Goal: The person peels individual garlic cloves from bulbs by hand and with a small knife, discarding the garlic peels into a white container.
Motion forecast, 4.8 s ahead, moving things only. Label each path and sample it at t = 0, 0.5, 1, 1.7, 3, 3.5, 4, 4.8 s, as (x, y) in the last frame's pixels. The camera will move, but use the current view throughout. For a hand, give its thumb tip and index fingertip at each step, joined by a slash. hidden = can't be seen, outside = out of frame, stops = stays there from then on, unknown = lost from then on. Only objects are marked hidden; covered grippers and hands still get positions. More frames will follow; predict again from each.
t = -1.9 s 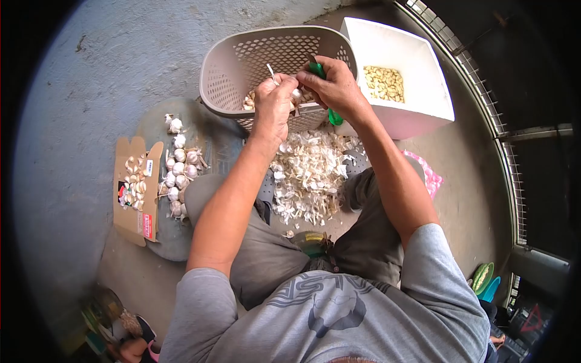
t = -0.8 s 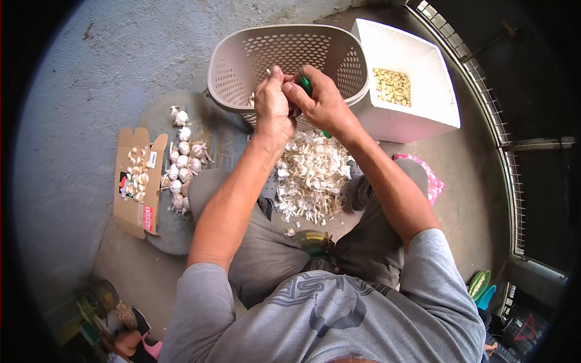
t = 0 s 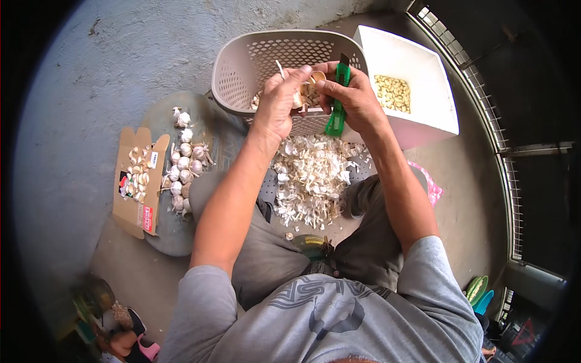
green utility knife: (340, 96) (340, 93) (336, 99) (344, 96) (346, 98) (348, 100) stops
left hand: (303, 66)/(308, 73) (309, 72)/(308, 81) (306, 70)/(311, 76) (313, 82)/(315, 84) (310, 81)/(309, 88) (325, 96)/(324, 97) (325, 91)/(320, 98) (319, 83)/(324, 90)
right hand: (317, 79)/(316, 71) (315, 77)/(320, 78) (319, 70)/(318, 75) (321, 82)/(326, 82) (328, 68)/(325, 76) (323, 75)/(325, 82) (324, 88)/(328, 86) (330, 85)/(326, 81)

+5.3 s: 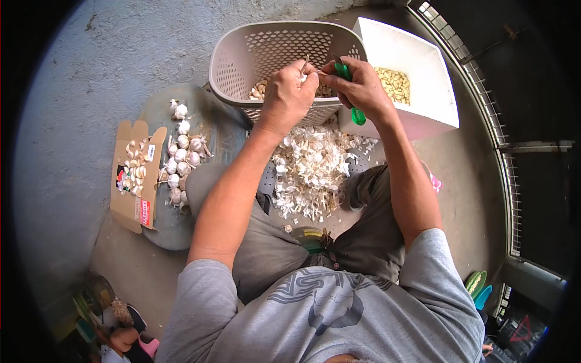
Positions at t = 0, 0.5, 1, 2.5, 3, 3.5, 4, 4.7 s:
green utility knife: (350, 89) (330, 100) (333, 94) (352, 90) (353, 88) (352, 84) (349, 90) (345, 90)
garlic bulb with stem: (302, 79) (292, 73) (289, 74) (298, 80) (299, 80) (295, 76) (297, 79) (290, 79)
left hand: (316, 73)/(314, 78) (306, 66)/(305, 70) (308, 64)/(307, 70) (320, 75)/(319, 75) (320, 76)/(319, 78) (315, 74)/(318, 76) (313, 76)/(310, 83) (316, 70)/(320, 73)
right hand: (324, 77)/(325, 75) (320, 70)/(318, 71) (320, 65)/(318, 65) (331, 77)/(329, 76) (330, 76)/(328, 76) (328, 74)/(329, 73) (331, 70)/(327, 74) (325, 67)/(324, 71)

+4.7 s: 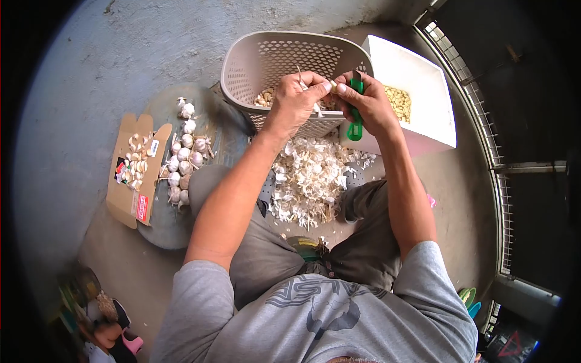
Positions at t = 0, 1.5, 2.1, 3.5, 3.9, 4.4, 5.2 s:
green utility knife: (356, 105) (360, 104) (367, 114) (334, 106) (342, 103) stops
garlic bulb with stem: (305, 90) (315, 97) (320, 102) (313, 105) (323, 116) (326, 123) (319, 120)
garlic clove: (332, 85) hidden (344, 104) hidden hidden hidden hidden
left hand: (330, 84)/(333, 87) (338, 90)/(332, 103) (340, 101)/(335, 111) (337, 100)/(325, 120) (344, 112)/(335, 126) (349, 119)/(342, 130) (345, 116)/(339, 128)
right hand: (339, 82)/(337, 86) (336, 98)/(336, 95) (346, 97)/(341, 97) (327, 171)/(328, 167) (322, 174)/(324, 166) (323, 180)/(325, 171) (313, 179)/(313, 176)

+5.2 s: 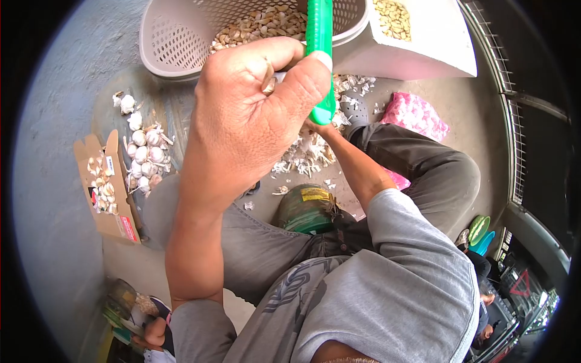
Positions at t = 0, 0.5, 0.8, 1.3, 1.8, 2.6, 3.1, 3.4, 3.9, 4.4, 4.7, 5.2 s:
green utility knife: (320, 38) (303, 36) (299, 31) (279, 25) (268, 20) (261, 16) (271, 27) (286, 18) (244, 8) (242, 11) (234, 9) (223, 5)
garlic bulb with stem: (270, 85) (242, 67) (253, 64) (248, 61) (250, 50) (229, 54) (224, 62) (245, 61) (220, 56) (218, 55) (223, 50) (207, 44)
garlic clove: hidden hidden hidden hidden hidden hidden (331, 76) (335, 53) (292, 32) (290, 19) (280, 18) hidden
left hand: (326, 64)/(319, 89) (304, 56)/(293, 93) (309, 64)/(282, 99) (300, 64)/(285, 90) (297, 63)/(280, 86) (291, 67)/(295, 72) (316, 58)/(297, 65) (332, 43)/(322, 48) (281, 30)/(283, 31) (290, 25)/(287, 25) (280, 21)/(279, 30) (262, 14)/(264, 14)
right hand: (303, 120)/(303, 116) (300, 109)/(307, 106) (305, 109)/(305, 105) (297, 110)/(303, 104) (304, 109)/(306, 104) (312, 147)/(306, 139) (324, 92)/(329, 73) (325, 68)/(328, 58) (287, 38)/(293, 32) (288, 10)/(288, 18) (277, 7)/(280, 21) outside

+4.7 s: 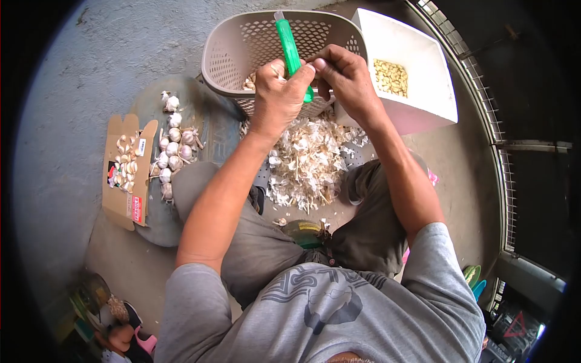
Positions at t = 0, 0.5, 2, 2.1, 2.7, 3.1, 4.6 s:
green utility knife: (291, 56) (285, 52) (320, 65) (325, 60) (322, 69) (319, 72) (330, 82)
garlic bulb with stem: (281, 77) (271, 72) (289, 73) (296, 70) (296, 67) (296, 72) (292, 65)
left hand: (314, 69)/(312, 74) (305, 63)/(304, 63) (287, 58)/(292, 54) (293, 55)/(299, 55) (288, 48)/(294, 56) (288, 51)/(295, 60) (308, 62)/(307, 61)
right hand: (313, 61)/(312, 69) (339, 44)/(334, 43) (298, 74)/(304, 70) (303, 66)/(309, 66) (301, 57)/(311, 72) (299, 59)/(309, 74) (321, 56)/(315, 62)

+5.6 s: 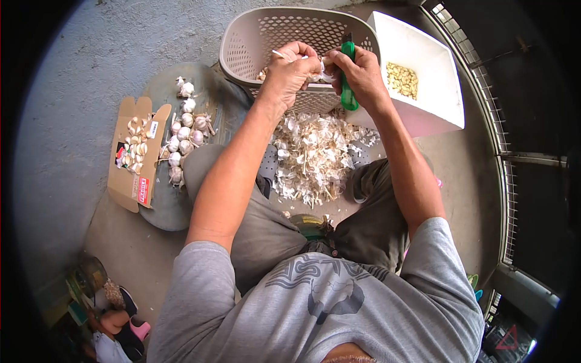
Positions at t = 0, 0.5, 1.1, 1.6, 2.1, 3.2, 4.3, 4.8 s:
green utility knife: (349, 73) (352, 56) (350, 75) (355, 72) (346, 74) (355, 74) (351, 78) (356, 77)
garlic bulb with stem: (304, 64) (314, 65) (321, 79) (318, 70) (305, 68) (311, 63) (306, 64) (320, 75)
garlic clove: (324, 62) (330, 63) (333, 64) (334, 63) (326, 64) (330, 57) (328, 61) (342, 53)
left hand: (321, 63)/(316, 56) (328, 64)/(331, 64) (327, 66)/(329, 68) (326, 66)/(327, 74) (323, 62)/(324, 68) (325, 56)/(326, 64) (322, 58)/(322, 66) (332, 73)/(330, 78)
right hand: (332, 51)/(328, 61) (334, 52)/(341, 58) (334, 51)/(334, 64) (335, 53)/(339, 66) (328, 53)/(331, 67) (332, 60)/(329, 59) (330, 62)/(328, 63) (344, 53)/(341, 51)

